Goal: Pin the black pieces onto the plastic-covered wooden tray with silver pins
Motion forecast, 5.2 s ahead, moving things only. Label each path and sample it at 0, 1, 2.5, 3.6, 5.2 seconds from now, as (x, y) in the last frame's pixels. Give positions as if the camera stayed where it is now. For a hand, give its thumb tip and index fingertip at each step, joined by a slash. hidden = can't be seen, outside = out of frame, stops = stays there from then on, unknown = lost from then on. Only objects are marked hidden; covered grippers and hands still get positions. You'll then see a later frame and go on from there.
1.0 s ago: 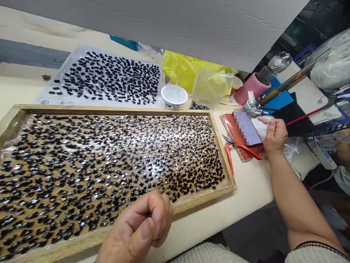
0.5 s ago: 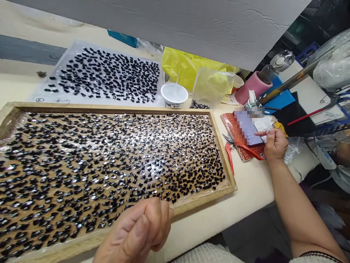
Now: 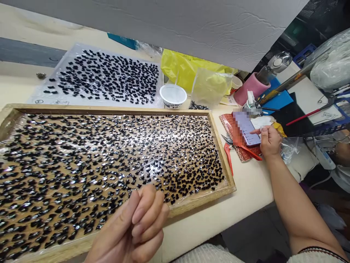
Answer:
left hand: (142, 187)/(136, 220) (138, 187)/(119, 218) (133, 187)/(127, 226) (138, 190)/(137, 219) (140, 191)/(136, 221)
right hand: (263, 128)/(257, 132) (263, 123)/(256, 127) (267, 130)/(257, 135) (267, 128)/(257, 132) (279, 135)/(272, 141)

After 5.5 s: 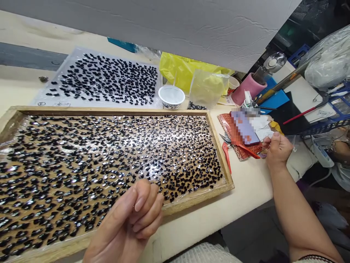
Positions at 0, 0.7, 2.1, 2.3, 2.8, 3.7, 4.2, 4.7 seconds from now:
left hand: (138, 188)/(135, 215) (140, 188)/(135, 215) (138, 186)/(132, 218) (137, 187)/(131, 221) (136, 185)/(131, 223) (140, 185)/(133, 218) (138, 185)/(132, 220) (132, 187)/(134, 226)
right hand: (275, 132)/(266, 142) (257, 136)/(249, 138) (264, 133)/(255, 135) (260, 132)/(252, 135) (257, 132)/(248, 134) (261, 132)/(252, 136) (261, 134)/(253, 137) (270, 127)/(263, 130)

